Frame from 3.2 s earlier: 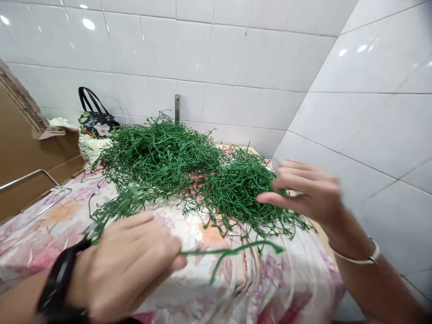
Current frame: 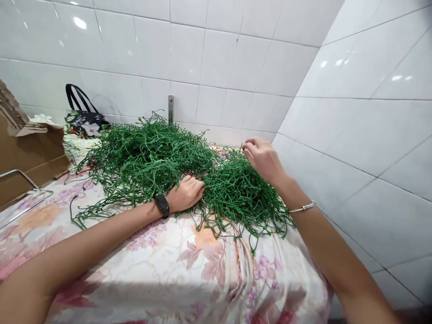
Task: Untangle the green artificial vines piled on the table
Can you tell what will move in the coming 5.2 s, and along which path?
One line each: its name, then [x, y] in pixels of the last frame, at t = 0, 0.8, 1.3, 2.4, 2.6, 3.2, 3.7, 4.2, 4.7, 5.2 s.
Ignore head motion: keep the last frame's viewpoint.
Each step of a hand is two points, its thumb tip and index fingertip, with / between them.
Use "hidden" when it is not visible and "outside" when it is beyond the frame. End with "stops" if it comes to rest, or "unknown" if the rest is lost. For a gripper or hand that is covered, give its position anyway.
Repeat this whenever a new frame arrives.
branched green artificial vine stem: hidden hidden [210, 167] [206, 193] [205, 192] [206, 195] [205, 197] [208, 195] [209, 198] [208, 199]
left hand: [203, 189]/[202, 188] [199, 188]/[199, 183] [197, 178]/[198, 163] [209, 197]/[203, 189] [203, 195]/[203, 192] [205, 197]/[204, 196] [205, 197]/[203, 195] [209, 199]/[209, 203] [208, 201]/[206, 209] [206, 203]/[206, 209]
right hand: [245, 151]/[241, 148] [212, 188]/[215, 187] [230, 171]/[229, 174] [211, 195]/[212, 195] [210, 194]/[212, 196] [210, 193]/[211, 195] [209, 196]/[207, 196] [215, 193]/[218, 202] [216, 198]/[229, 203] [216, 200]/[229, 204]

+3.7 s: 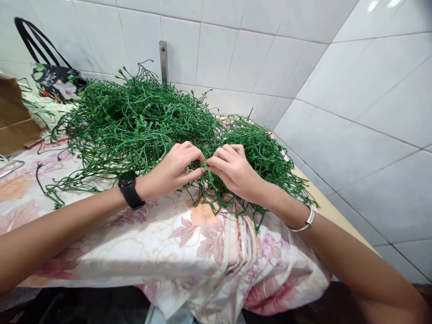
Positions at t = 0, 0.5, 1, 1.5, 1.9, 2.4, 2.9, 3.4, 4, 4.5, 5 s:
branched green artificial vine stem: [206, 168] [209, 165] [210, 169] [209, 170] [209, 169] [200, 147] [208, 161] [216, 161] stops
left hand: [205, 168]/[204, 167] [211, 169]/[210, 175] [209, 172]/[206, 182] [206, 175]/[205, 182] [206, 174]/[201, 180] [210, 159]/[211, 159] [212, 171]/[207, 161] [207, 168]/[203, 165] [207, 166]/[198, 163] [207, 167]/[199, 165] [206, 164]/[206, 166]
right hand: [211, 167]/[208, 168] [218, 162]/[222, 173] [219, 169]/[236, 175] [220, 172]/[237, 176] [222, 168]/[239, 174] [239, 132]/[228, 138] [213, 167]/[215, 167] [218, 167]/[215, 169] [222, 167]/[227, 171] [219, 169]/[225, 175] [214, 166]/[215, 163]

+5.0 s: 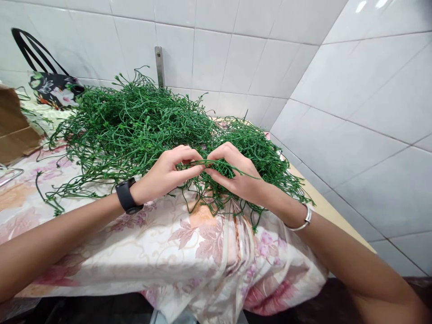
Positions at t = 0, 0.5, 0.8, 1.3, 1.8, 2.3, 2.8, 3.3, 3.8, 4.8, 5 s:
branched green artificial vine stem: [212, 163] [211, 163] [212, 169] [216, 169] [214, 164] [214, 164] [214, 168] [216, 167] [213, 168] [210, 170] [210, 172]
left hand: [202, 167]/[202, 168] [202, 167]/[208, 167] [207, 172]/[203, 177] [207, 172]/[195, 180] [207, 167]/[194, 177] [204, 165]/[192, 175] [208, 170]/[195, 178] [209, 170]/[196, 179] [207, 171]/[195, 181] [204, 172]/[202, 173] [202, 171]/[201, 172]
right hand: [211, 169]/[211, 165] [219, 163]/[209, 166] [212, 173]/[207, 170] [210, 173]/[224, 180] [210, 171]/[227, 182] [211, 168]/[209, 163] [212, 170]/[216, 173] [213, 169]/[221, 178] [208, 170]/[220, 180] [207, 176]/[211, 175] [206, 176]/[207, 175]

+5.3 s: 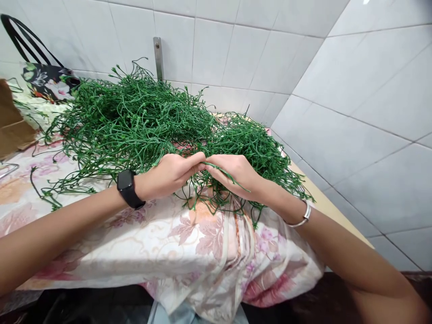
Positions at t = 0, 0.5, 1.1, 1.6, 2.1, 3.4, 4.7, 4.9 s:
branched green artificial vine stem: [211, 165] [215, 166] [213, 160] [198, 125] [188, 117] [200, 154] [199, 163] [199, 161]
left hand: [204, 167]/[200, 169] [205, 170]/[196, 177] [203, 166]/[193, 176] [193, 142]/[201, 144] [189, 135]/[192, 133] [203, 162]/[195, 157] [195, 163]/[197, 162] [198, 163]/[200, 162]
right hand: [207, 170]/[205, 168] [211, 169]/[222, 180] [248, 126]/[252, 146] [232, 136]/[228, 122] [188, 225]/[177, 217] [207, 164]/[209, 166] [206, 166]/[209, 164] [204, 168]/[204, 154]

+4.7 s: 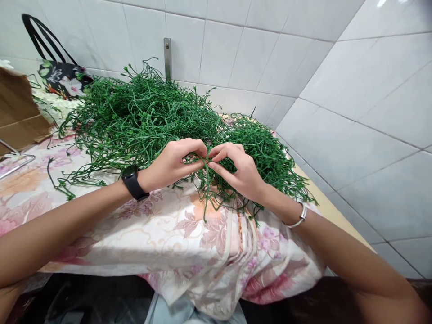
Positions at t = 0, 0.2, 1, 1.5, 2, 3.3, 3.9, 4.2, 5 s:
branched green artificial vine stem: [206, 161] [206, 160] [210, 162] [212, 167] [214, 155] [215, 152] [207, 157] [212, 151] [210, 168]
left hand: [202, 161]/[204, 160] [205, 161]/[207, 161] [206, 161]/[203, 164] [210, 166]/[205, 168] [208, 157]/[210, 161] [208, 157]/[206, 160] [202, 159]/[200, 160] [206, 158]/[201, 164] [202, 163]/[198, 170]
right hand: [213, 165]/[215, 163] [211, 166]/[211, 153] [213, 164]/[214, 168] [214, 164]/[222, 177] [238, 136]/[239, 147] [214, 162]/[220, 164] [213, 162]/[209, 163] [220, 160]/[212, 162] [207, 170]/[211, 171]

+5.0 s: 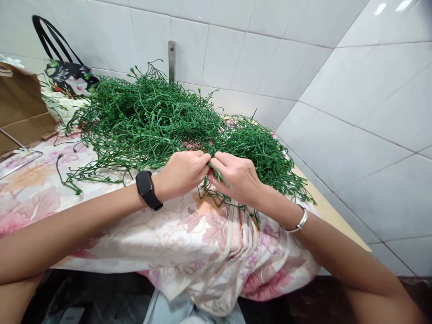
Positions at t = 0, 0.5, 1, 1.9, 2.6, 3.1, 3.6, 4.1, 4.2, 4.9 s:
branched green artificial vine stem: [213, 167] [213, 160] [202, 161] [188, 139] [198, 155] [225, 162] [248, 148] [242, 153] [240, 145] [255, 132]
left hand: [206, 162]/[201, 169] [209, 166]/[203, 176] [216, 172]/[206, 179] [194, 125]/[208, 139] [219, 153]/[245, 139] [220, 185]/[238, 126] [217, 165]/[224, 130] [206, 322]/[211, 276] [191, 256]/[188, 230] [224, 139]/[221, 140]
right hand: [210, 169]/[214, 170] [214, 170]/[214, 173] [219, 169]/[228, 178] [243, 134]/[241, 119] [208, 177]/[199, 158] [220, 160]/[211, 154] [231, 143]/[224, 141] [223, 149]/[214, 147] [227, 142]/[217, 142] [258, 128]/[248, 125]

